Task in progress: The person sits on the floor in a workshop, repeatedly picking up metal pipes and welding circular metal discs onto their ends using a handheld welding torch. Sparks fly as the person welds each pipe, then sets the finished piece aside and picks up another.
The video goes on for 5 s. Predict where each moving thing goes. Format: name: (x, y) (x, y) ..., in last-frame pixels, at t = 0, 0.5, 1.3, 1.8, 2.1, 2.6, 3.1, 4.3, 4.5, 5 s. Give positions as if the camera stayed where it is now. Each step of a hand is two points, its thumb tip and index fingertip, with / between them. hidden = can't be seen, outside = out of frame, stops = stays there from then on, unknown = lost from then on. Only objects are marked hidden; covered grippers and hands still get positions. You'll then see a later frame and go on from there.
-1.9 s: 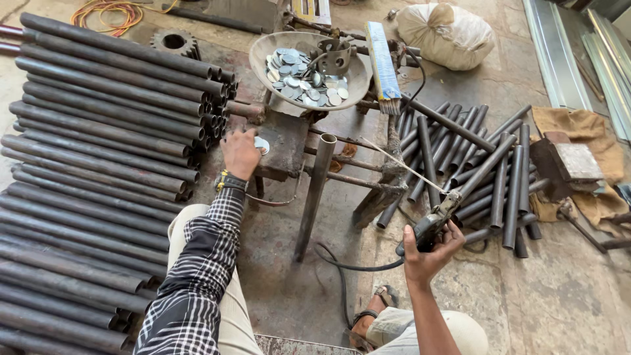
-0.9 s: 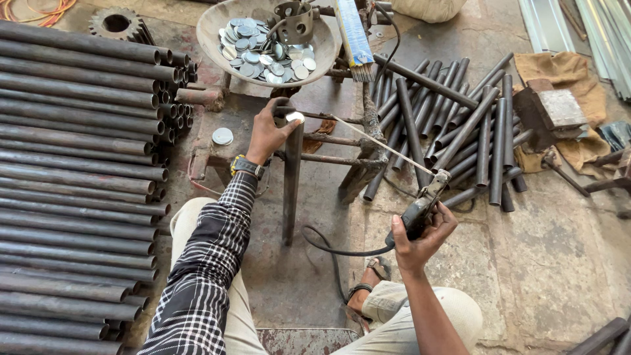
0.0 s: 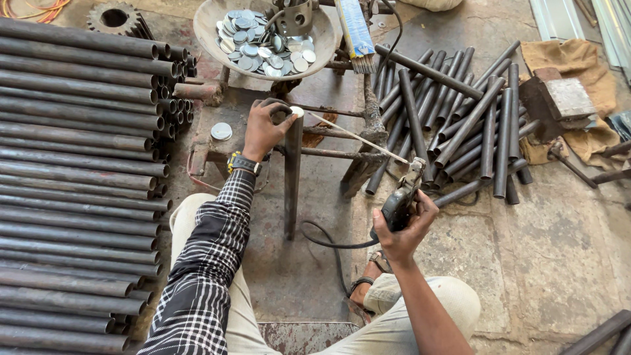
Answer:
dark metal pipe: (292, 177) (292, 177) (292, 177) (292, 177) (292, 177) (292, 177) hidden (290, 180) (287, 199) (285, 206)
small round metal disc: (296, 111) (294, 112) (295, 112) (295, 113) (294, 112) (293, 110) hidden (290, 112) (290, 126) (289, 135)
left hand: (294, 116)/(288, 111) (277, 106)/(285, 112) (279, 106)/(286, 112) (278, 106)/(285, 112) (275, 108)/(278, 108) (237, 98)/(244, 84) (233, 95)/(235, 83) (298, 191)/(286, 177) (301, 206)/(281, 192) (299, 198)/(288, 183)
right hand: (378, 211)/(415, 194) (377, 213)/(414, 196) (375, 211)/(410, 195) (375, 211)/(413, 195) (374, 212)/(411, 193) (373, 211)/(412, 193) (370, 213)/(410, 192) (386, 211)/(429, 195) (387, 210)/(430, 195) (371, 214)/(408, 196)

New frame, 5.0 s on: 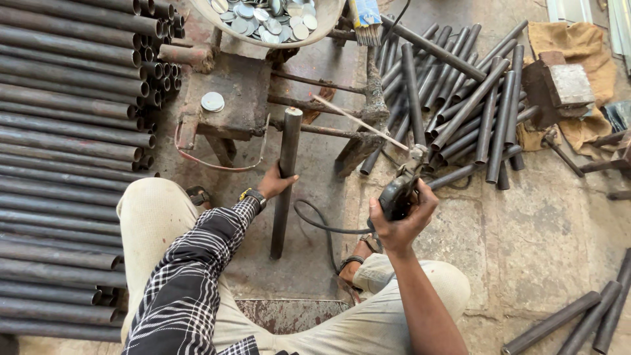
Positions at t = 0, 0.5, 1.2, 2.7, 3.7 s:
welding torch with electrode: (402, 185) (363, 195) (360, 190) (409, 185) (613, 280)
dark metal pipe: (284, 185) (283, 185) (283, 185) (283, 185) (304, 192)
small round metal disc: (293, 111) (289, 110) (289, 110) (289, 110) (325, 131)
left hand: (297, 177)/(286, 160) (296, 191)/(274, 174) (249, 114)/(243, 121) (299, 173)/(293, 169) (310, 199)/(301, 186)
right hand: (375, 201)/(416, 184) (342, 217)/(372, 195) (339, 212)/(369, 189) (376, 199)/(427, 187) (592, 268)/outside

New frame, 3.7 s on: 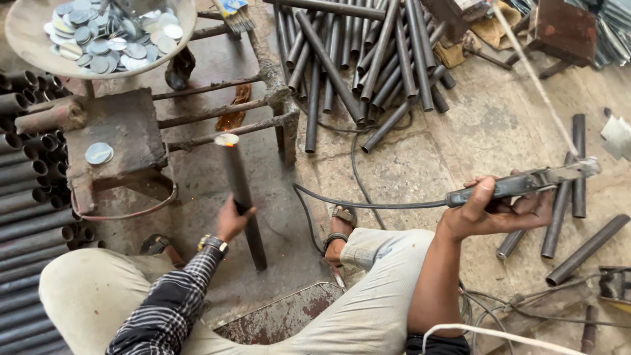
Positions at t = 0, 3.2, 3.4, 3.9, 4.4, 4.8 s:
welding torch with electrode: (518, 184) hidden hidden hidden (405, 145) (458, 169)
dark metal pipe: hidden outside outside outside outside (115, 129)
left hand: (254, 208)/(242, 199) (81, 343)/(60, 354) outside/(7, 350) outside outside (206, 259)/(191, 249)

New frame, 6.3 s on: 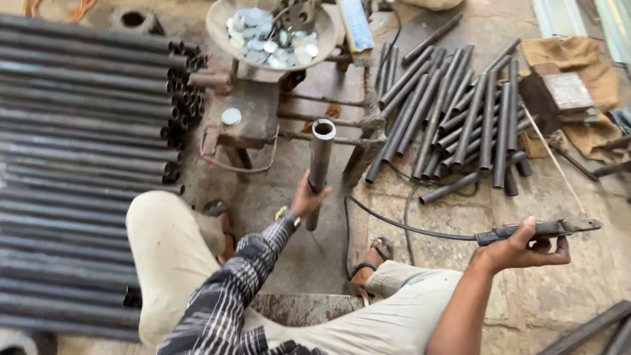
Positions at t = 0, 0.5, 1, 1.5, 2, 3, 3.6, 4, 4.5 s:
welding torch with electrode: (537, 230) (487, 199) (408, 173) (391, 168) (393, 171) (397, 174) (394, 176) (387, 174) (386, 171)
dark metal pipe: (317, 177) (286, 156) (281, 154) stops
small round metal disc: (231, 115) (231, 115) (231, 115) (231, 115) (224, 116) (285, 96) stops
left hand: (330, 187)/(321, 168) (304, 160)/(285, 144) (295, 192)/(288, 180) (227, 124)/(221, 106) (223, 120)/(218, 108) (281, 97)/(278, 84) (280, 102)/(277, 95) stops
right hand: (531, 223)/(556, 236) (471, 195)/(504, 202) (387, 181)/(424, 170) (371, 179)/(407, 165) (374, 180)/(409, 166) (376, 187)/(413, 171) (374, 189)/(412, 172) (365, 187)/(401, 171) (364, 185)/(400, 169)

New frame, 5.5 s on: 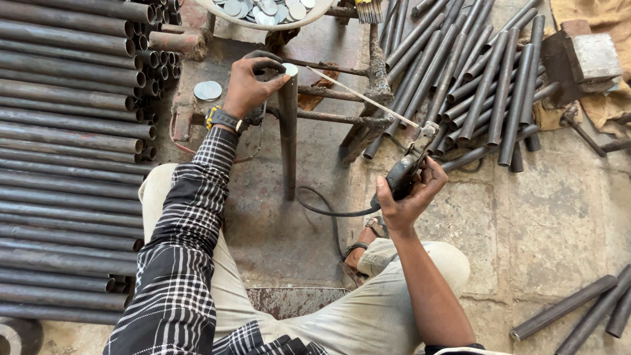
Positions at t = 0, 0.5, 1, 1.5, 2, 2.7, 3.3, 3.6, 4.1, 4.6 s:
welding torch with electrode: (408, 164) (406, 167) (407, 163) (406, 162) (408, 164) (414, 164) (413, 163) (409, 164) (381, 173) (364, 177)
dark metal pipe: (288, 136) (288, 136) (288, 136) (288, 136) (288, 136) (288, 136) (288, 156) (283, 170) (284, 171) (279, 171)
small round metal disc: (289, 69) (290, 71) (288, 70) (286, 69) (286, 69) (286, 69) (291, 79) (284, 98) stops
left hand: (287, 76)/(281, 69) (285, 78)/(278, 70) (281, 74)/(277, 64) (271, 56)/(279, 67) (234, 38)/(228, 16) (288, 155)/(265, 146) (297, 161)/(282, 146) (296, 173)/(272, 155) (290, 186)/(276, 174) (256, 109)/(250, 120)
right hand: (384, 178)/(426, 161) (382, 180)/(422, 163) (380, 180)/(421, 158) (378, 180)/(419, 160) (379, 181)/(420, 159) (387, 177)/(432, 161) (388, 175)/(433, 158) (382, 178)/(425, 161) (358, 193)/(391, 170) (344, 197)/(373, 175)

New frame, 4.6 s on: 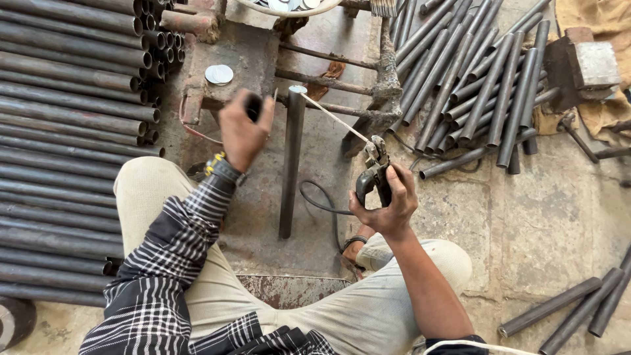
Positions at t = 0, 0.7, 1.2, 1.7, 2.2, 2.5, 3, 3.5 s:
welding torch with electrode: (375, 172) (374, 168) (372, 167) (372, 164) (414, 163) (430, 163) (602, 263) outside
dark metal pipe: (291, 164) (291, 164) (291, 164) (291, 164) (291, 164) (293, 155) (304, 169) (492, 126)
left hand: (267, 98)/(260, 109) (237, 79)/(232, 93) (235, 79)/(231, 92) (236, 79)/(231, 86) (302, 166)/(291, 155) (293, 158)/(272, 145) (297, 173)/(287, 160) (459, 98)/(442, 66)
right hand: (353, 191)/(385, 170) (354, 188)/(386, 167) (352, 188)/(384, 167) (352, 181)/(384, 163) (384, 179)/(430, 163) (401, 177)/(448, 165) (581, 249)/(623, 272) outside

